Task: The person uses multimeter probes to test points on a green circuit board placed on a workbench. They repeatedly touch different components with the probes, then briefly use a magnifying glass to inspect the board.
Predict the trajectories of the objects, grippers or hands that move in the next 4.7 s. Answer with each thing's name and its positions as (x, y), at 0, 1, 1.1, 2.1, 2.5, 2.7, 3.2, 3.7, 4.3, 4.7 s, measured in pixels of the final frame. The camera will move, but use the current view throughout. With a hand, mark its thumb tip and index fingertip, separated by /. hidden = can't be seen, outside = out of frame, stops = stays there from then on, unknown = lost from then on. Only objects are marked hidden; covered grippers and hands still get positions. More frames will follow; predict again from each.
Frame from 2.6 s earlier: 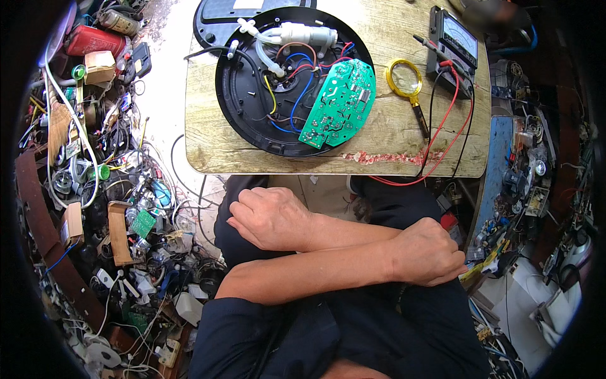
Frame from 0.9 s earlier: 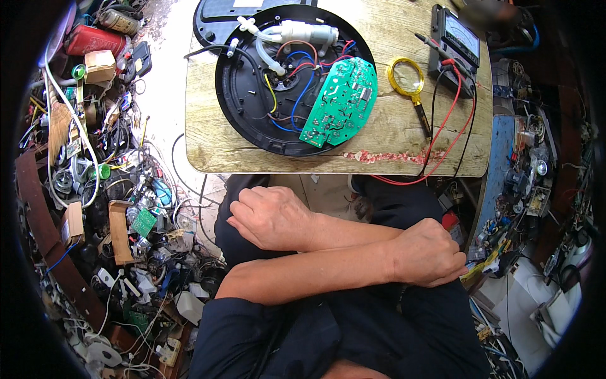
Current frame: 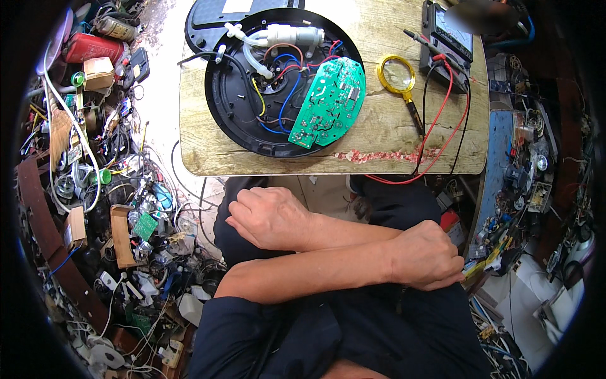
left hand: (458, 278)/(439, 267) (458, 287)/(440, 275) (458, 289)/(441, 277) (456, 283)/(451, 276) (459, 280)/(451, 272) (458, 278)/(451, 272) (458, 278)/(451, 270) (459, 280)/(450, 271) (457, 280)/(448, 271) (455, 282)/(445, 273)
right hand: (233, 222)/(246, 217) (236, 226)/(248, 219) (238, 227)/(249, 220) (371, 86)/(391, 58) (360, 91)/(386, 57) (360, 92)/(385, 56) (364, 88)/(381, 61) (369, 88)/(381, 55) (366, 89)/(376, 55) (391, 85)/(397, 70)

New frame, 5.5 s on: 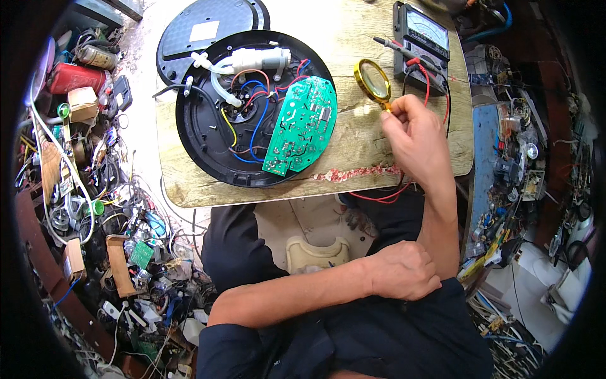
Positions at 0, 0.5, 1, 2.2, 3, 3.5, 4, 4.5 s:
gold-rimmed magnifying glass: (373, 82) (327, 125) (334, 127) (332, 132) (333, 135) (333, 134) (330, 131) (325, 131)
left hand: (431, 286)/(419, 279) (413, 290)/(407, 283) (415, 291)/(408, 286) (415, 294)/(407, 290) stops
right hand: (387, 113)/(394, 116) (355, 157)/(368, 142) (365, 160)/(379, 146) (364, 164)/(378, 150) (365, 168)/(382, 152) (367, 167)/(380, 150) (364, 166)/(378, 150) (359, 165)/(375, 150)

